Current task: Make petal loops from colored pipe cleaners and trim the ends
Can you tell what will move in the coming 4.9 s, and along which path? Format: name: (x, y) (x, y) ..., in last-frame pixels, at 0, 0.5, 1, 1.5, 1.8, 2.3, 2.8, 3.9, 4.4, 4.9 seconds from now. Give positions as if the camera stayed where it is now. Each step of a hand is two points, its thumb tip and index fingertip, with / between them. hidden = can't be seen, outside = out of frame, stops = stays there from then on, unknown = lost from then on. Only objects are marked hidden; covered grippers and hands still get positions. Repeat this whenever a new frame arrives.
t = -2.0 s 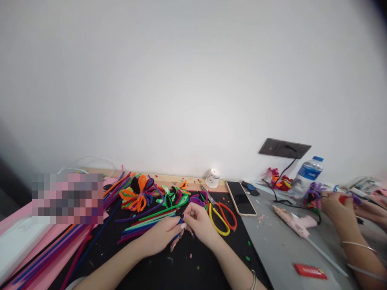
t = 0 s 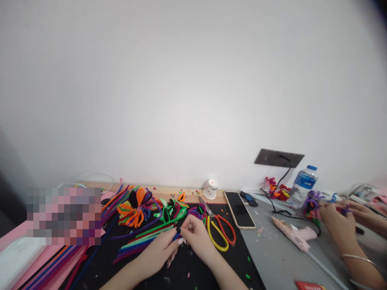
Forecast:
blue and purple pipe cleaner bunch: (177, 236) (176, 240) (177, 238) (174, 247) (175, 241) (180, 238) (181, 234) (183, 236) (181, 233) (173, 245)
left hand: (184, 237)/(181, 246) (184, 239)/(178, 252) (182, 238)/(176, 254) (183, 238)/(178, 253) (182, 234)/(177, 250) (180, 239)/(179, 250) (183, 234)/(179, 251) (173, 241)/(179, 245) (178, 236)/(177, 249) (182, 233)/(178, 246)
right hand: (177, 229)/(184, 230) (176, 233)/(183, 232) (179, 230)/(185, 244) (180, 230)/(186, 245) (186, 221)/(190, 238) (182, 229)/(186, 243) (182, 227)/(187, 238) (184, 234)/(187, 238) (183, 227)/(185, 236) (182, 227)/(184, 237)

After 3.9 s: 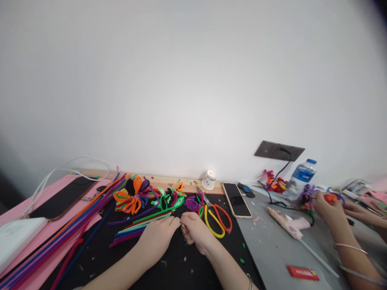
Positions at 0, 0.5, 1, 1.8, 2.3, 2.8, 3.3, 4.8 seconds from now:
blue and purple pipe cleaner bunch: (180, 223) (179, 221) (170, 231) (171, 235) (177, 221) (177, 219) (178, 219) (176, 228)
left hand: (170, 227)/(176, 232) (176, 223)/(174, 235) (180, 220)/(175, 233) (175, 226)/(174, 239) (181, 221)/(177, 233) (179, 220)/(178, 229) (177, 223)/(179, 229) (180, 221)/(176, 234)
right hand: (181, 222)/(184, 225) (181, 214)/(182, 223) (180, 214)/(181, 224) (182, 224)/(182, 234) (186, 210)/(185, 223) (182, 211)/(185, 226) (182, 215)/(183, 226) (185, 218)/(185, 230)

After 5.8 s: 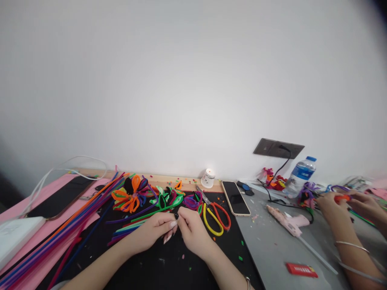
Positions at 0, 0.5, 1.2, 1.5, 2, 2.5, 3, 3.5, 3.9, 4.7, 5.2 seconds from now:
blue and purple pipe cleaner bunch: (174, 225) (166, 244) (171, 221) (172, 218) (172, 223) (168, 232) (170, 215) (163, 214) stops
scissors with red and yellow handles: (210, 211) (210, 211) (210, 211) (210, 211) (210, 211) (210, 211) (210, 211) (209, 209) (209, 203) (186, 213) (185, 213)
left hand: (178, 223)/(171, 237) (166, 256)/(162, 257) (178, 220)/(175, 227) (176, 218)/(176, 224) (177, 219)/(171, 233) (175, 226)/(171, 235) (175, 205)/(175, 213) (169, 201)/(170, 207) (170, 202)/(170, 208) (165, 201)/(166, 209) (167, 203)/(166, 212)
right hand: (180, 217)/(183, 228) (175, 240)/(174, 251) (182, 211)/(184, 221) (180, 214)/(182, 224) (180, 216)/(181, 227) (180, 222)/(179, 232) (209, 203)/(209, 199) (214, 216)/(216, 208) (211, 205)/(215, 207) (185, 227)/(193, 218) (184, 225)/(193, 219)

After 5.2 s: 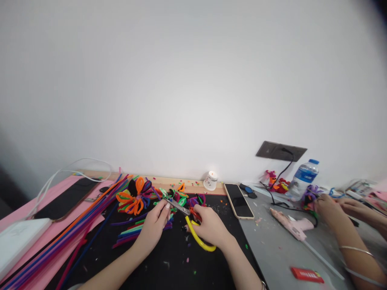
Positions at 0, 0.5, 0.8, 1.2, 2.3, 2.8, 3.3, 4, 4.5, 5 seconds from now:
blue and purple pipe cleaner bunch: (169, 215) (169, 221) (169, 219) (160, 227) (169, 221) (168, 223) (168, 220) (170, 220) (176, 219) (184, 217)
scissors with red and yellow handles: (190, 215) (190, 216) (192, 216) (193, 221) (189, 216) (190, 217) (192, 214) (213, 202) (210, 200) (217, 207)
left hand: (171, 205)/(170, 214) (171, 205)/(171, 215) (174, 206)/(173, 216) (171, 214)/(164, 223) (172, 204)/(170, 216) (174, 206)/(175, 215) (175, 207)/(176, 216) (176, 208)/(178, 209) (178, 211)/(175, 211) (181, 215)/(179, 217)
right hand: (188, 227)/(197, 222) (189, 226)/(197, 223) (192, 226)/(200, 224) (193, 231)/(202, 226) (187, 231)/(195, 220) (188, 226)/(196, 223) (192, 219)/(198, 223) (217, 207)/(219, 205) (210, 200)/(207, 200) (191, 213)/(192, 224)

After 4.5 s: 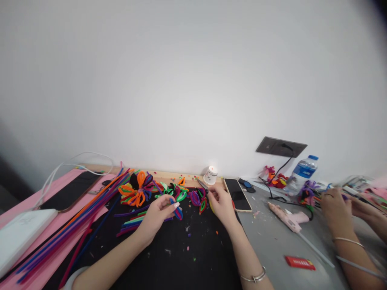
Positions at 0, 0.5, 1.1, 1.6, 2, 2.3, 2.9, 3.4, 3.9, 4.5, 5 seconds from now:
blue and purple pipe cleaner bunch: (177, 211) (184, 209) (185, 211) (185, 210) (185, 211) (185, 211) (185, 212) (184, 212) (183, 214) (182, 210) (182, 210)
scissors with red and yellow handles: (210, 193) (217, 200) stops
left hand: (179, 204)/(176, 204) (182, 207)/(180, 209) (184, 209)/(181, 217) (184, 209)/(182, 215) (185, 209)/(183, 214) (184, 210)/(183, 214) (184, 208)/(183, 214) (184, 208)/(183, 214) (185, 210)/(180, 217) (185, 209)/(183, 220) (183, 209)/(179, 222)
right hand: (210, 194)/(207, 194) (192, 206)/(193, 216) (191, 206)/(195, 214) (188, 203)/(189, 213) (188, 203)/(193, 208) (188, 204)/(193, 210) (188, 203)/(193, 208) (188, 203)/(193, 208) (188, 205)/(191, 212) (186, 205)/(187, 214) (186, 206)/(189, 217)

